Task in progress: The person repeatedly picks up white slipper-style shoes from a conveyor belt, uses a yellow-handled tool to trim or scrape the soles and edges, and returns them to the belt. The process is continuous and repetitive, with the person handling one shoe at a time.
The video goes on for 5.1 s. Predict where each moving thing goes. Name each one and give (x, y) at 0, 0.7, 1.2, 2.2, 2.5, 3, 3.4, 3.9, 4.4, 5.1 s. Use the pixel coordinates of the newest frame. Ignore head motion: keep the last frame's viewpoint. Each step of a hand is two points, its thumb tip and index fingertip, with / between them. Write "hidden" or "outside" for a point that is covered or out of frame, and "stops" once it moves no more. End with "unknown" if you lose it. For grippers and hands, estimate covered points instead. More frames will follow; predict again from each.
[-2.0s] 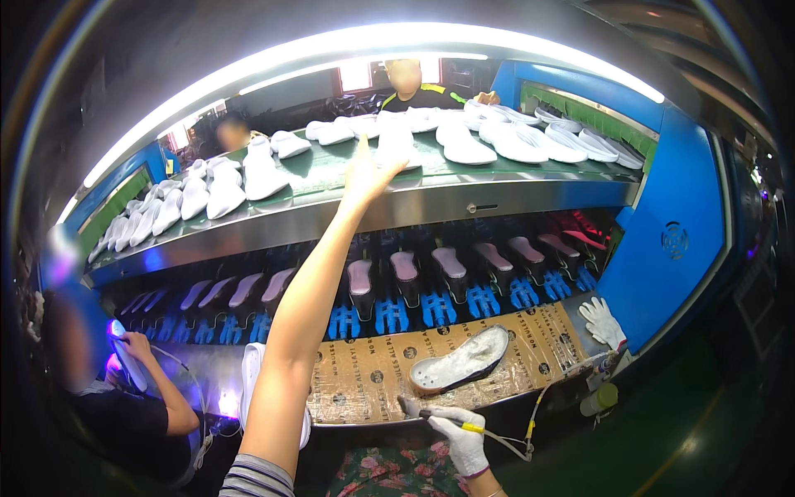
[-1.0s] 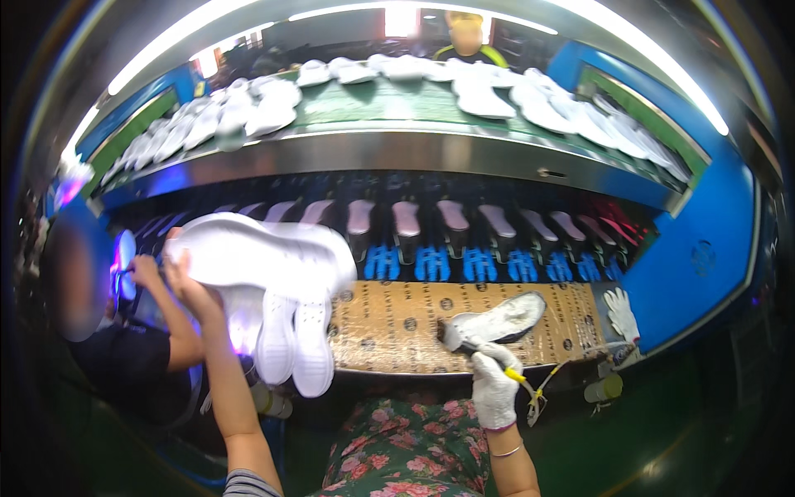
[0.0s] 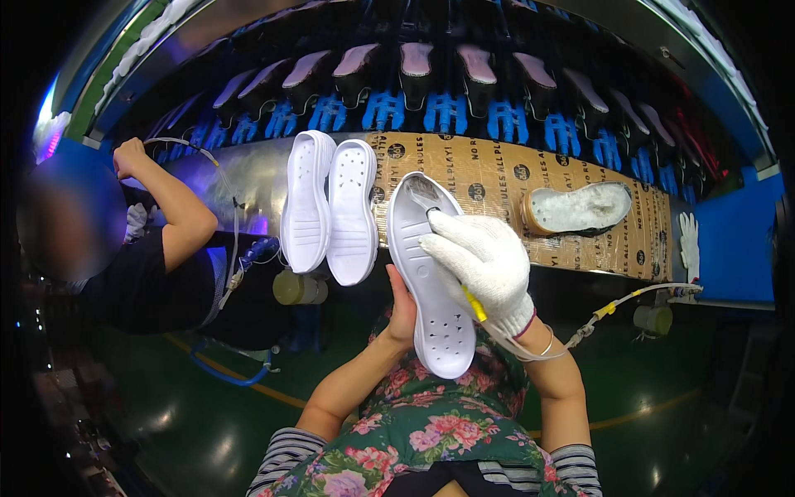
yellow-handled brush tool: (452, 255) (436, 269) (415, 326) (413, 350) (423, 335) (488, 260) (470, 264) (457, 256) (439, 269) (435, 294)
white shoe sole: (431, 276) (398, 272) (376, 243) (402, 215) (436, 228) (396, 178) (426, 275) (432, 270) (418, 270) (399, 231)
left hand: (382, 262)/(440, 241) (353, 257)/(415, 238) (321, 236)/(415, 235) (335, 183)/(440, 204) (386, 189)/(453, 219) (374, 172)/(410, 154) (385, 263)/(436, 258) (384, 277)/(443, 254) (381, 285)/(430, 266) (355, 245)/(425, 221)
right hand: (444, 258)/(430, 240) (425, 296)/(417, 280) (408, 326)/(398, 321) (406, 348)/(396, 343) (414, 341)/(404, 333) (480, 269)/(482, 252) (464, 270)/(463, 256) (447, 265)/(438, 242) (430, 286)/(422, 269) (424, 306)/(416, 295)

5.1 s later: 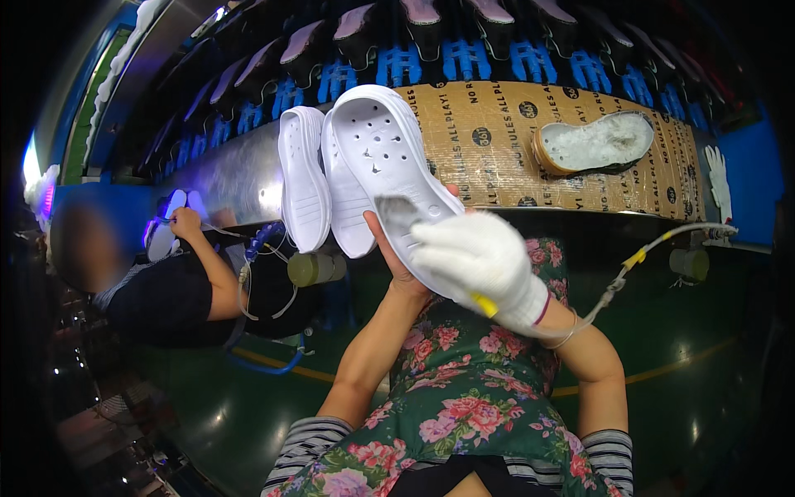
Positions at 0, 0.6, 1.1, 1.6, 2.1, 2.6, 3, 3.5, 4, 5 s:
yellow-handled brush tool: (442, 256) (449, 270) (447, 321) (456, 311) (448, 303) (493, 228) (466, 289) (531, 272) (623, 62) (589, 207)
white shoe sole: (400, 193) (392, 168) (447, 162) (509, 184) (487, 147) (457, 167) (450, 183) (446, 177) (490, 213) outside
left hand: (356, 215)/(427, 177) (332, 199)/(429, 165) (345, 183)/(466, 174) (389, 175)/(481, 172) (359, 156)/(481, 162) (383, 167)/(461, 163) (393, 178)/(462, 173) (372, 209)/(459, 176) (440, 235)/(504, 210) unknown
right hand: (433, 271)/(420, 260) (441, 292)/(428, 287) (442, 331)/(429, 323) (456, 322)/(435, 316) (441, 316)/(430, 311) (482, 235)/(476, 227) (466, 283)/(450, 278) (526, 293)/(532, 279) (651, 93)/(655, 60) (589, 206)/(594, 194)

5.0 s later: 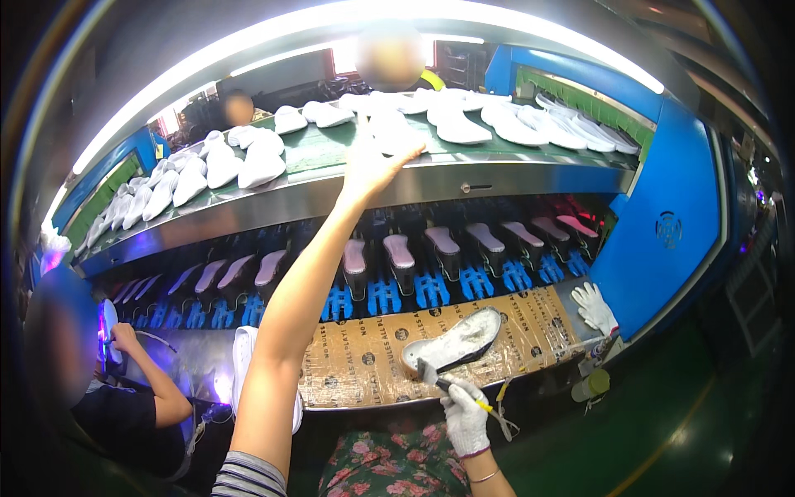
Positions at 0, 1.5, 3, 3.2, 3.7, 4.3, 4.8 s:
yellow-handled brush tool: (455, 389) (364, 403) (332, 418) (332, 437) (325, 446) (332, 446) (334, 466)
white shoe sole: (393, 132) (340, 448) (326, 418) (317, 415) (291, 393) (288, 384) (313, 375)
left hand: (423, 152)/(377, 114) (301, 397)/(311, 394) (286, 409)/(336, 392) (283, 405)/(333, 391) (249, 400)/(313, 385) (244, 383)/(305, 366) (262, 366)/(336, 370)
right hand: (454, 388)/(456, 379) (360, 413)/(356, 400) (333, 427)/(321, 417) (330, 444)/(318, 430) (328, 455)/(314, 445) (331, 457)/(317, 447) (333, 475)/(319, 467)

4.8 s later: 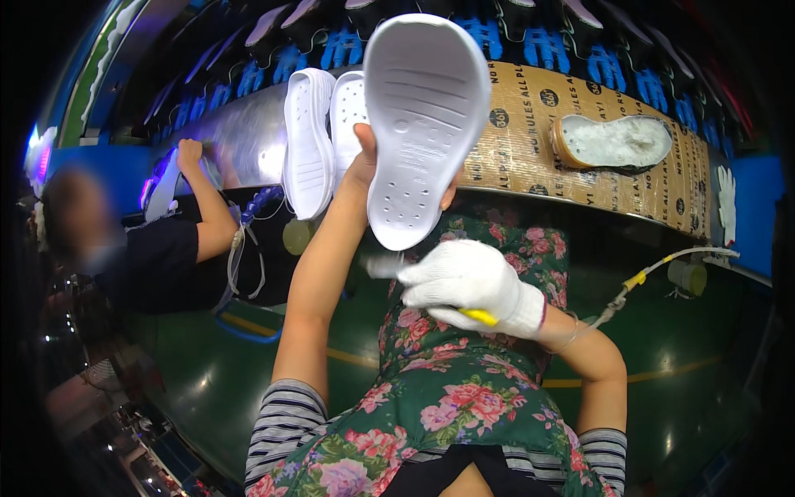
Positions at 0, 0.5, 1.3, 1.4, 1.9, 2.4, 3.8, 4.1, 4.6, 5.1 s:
yellow-handled brush tool: (435, 292) (451, 255) (491, 185) (493, 184) (446, 208) (465, 185) (445, 285) (450, 274) (441, 292) (454, 266)
white shoe sole: (420, 134) (466, 153) (441, 189) (443, 185) (453, 199) (421, 181) (437, 126) (499, 145) (506, 153) (456, 135)
left hand: (330, 124)/(459, 130) (421, 105)/(477, 130) (385, 210)/(457, 188) (377, 204)/(458, 179) (407, 217)/(467, 198) (365, 202)/(426, 163) (334, 149)/(461, 140) (366, 143)/(474, 132) (379, 139)/(476, 138) (365, 130)/(469, 123)
right hand: (429, 304)/(413, 295) (446, 256)/(434, 247) (480, 198)/(481, 178) (479, 198)/(479, 175) (448, 217)/(425, 190) (450, 209)/(441, 186) (440, 295)/(425, 289) (444, 283)/(426, 274) (440, 300)/(425, 294) (448, 269)/(447, 261)

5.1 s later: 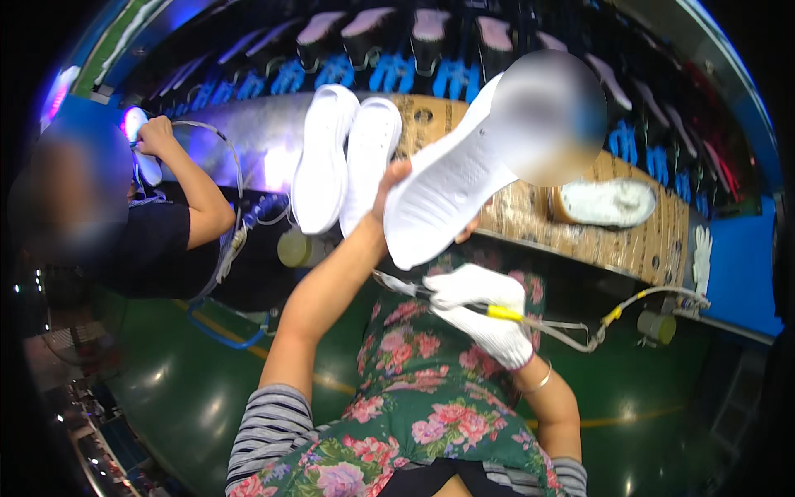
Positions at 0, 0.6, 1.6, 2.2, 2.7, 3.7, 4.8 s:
yellow-handled brush tool: (450, 298) (577, 266) (540, 262) (553, 244) (504, 241) (477, 263) (456, 271)
white shoe sole: (462, 176) (459, 189) outside outside outside hidden hidden
white shoe sole: hidden hidden hidden outside (434, 286) (437, 260) (399, 204)
left hand: (391, 158)/(482, 170) (396, 206)/(496, 192) unknown
right hand: (444, 300)/(445, 292) (560, 274)/(570, 266) (529, 258)/(530, 244) (543, 240)/(546, 225) (489, 254)/(492, 239) (453, 268)/(449, 250) (446, 280)/(442, 268)

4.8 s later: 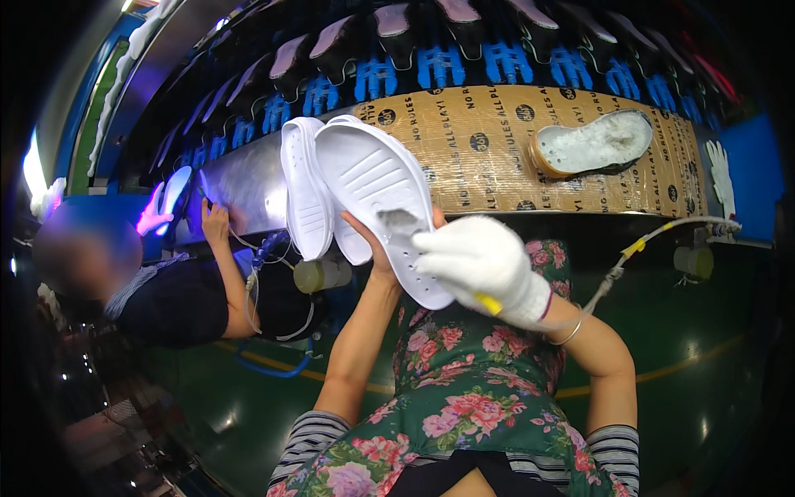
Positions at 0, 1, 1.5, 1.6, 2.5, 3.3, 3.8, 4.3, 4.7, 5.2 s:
yellow-handled brush tool: (443, 263) (439, 295) (461, 286) (466, 279) (478, 221) (443, 237) (437, 271) (443, 284) (452, 322) (456, 303)
white shoe sole: (385, 211) (415, 171) (469, 192) (473, 186) (442, 221) (434, 223) (389, 183) (388, 169) (412, 157) (491, 166)
left hand: (330, 219)/(421, 188) (333, 163)/(448, 150) (424, 155)/(481, 175) (435, 149)/(485, 166) (401, 254)/(460, 222) (396, 247)/(443, 214) (359, 217)/(424, 176) (338, 205)/(433, 166) (330, 192)/(443, 153) (373, 166)/(477, 162)
right hand: (438, 275)/(426, 264) (435, 301)/(421, 294) (453, 292)/(433, 289) (461, 283)/(447, 279) (472, 232)/(467, 216) (438, 251)/(422, 232) (431, 280)/(417, 266) (438, 292)/(423, 284) (448, 326)/(432, 321) (449, 318)/(432, 310)

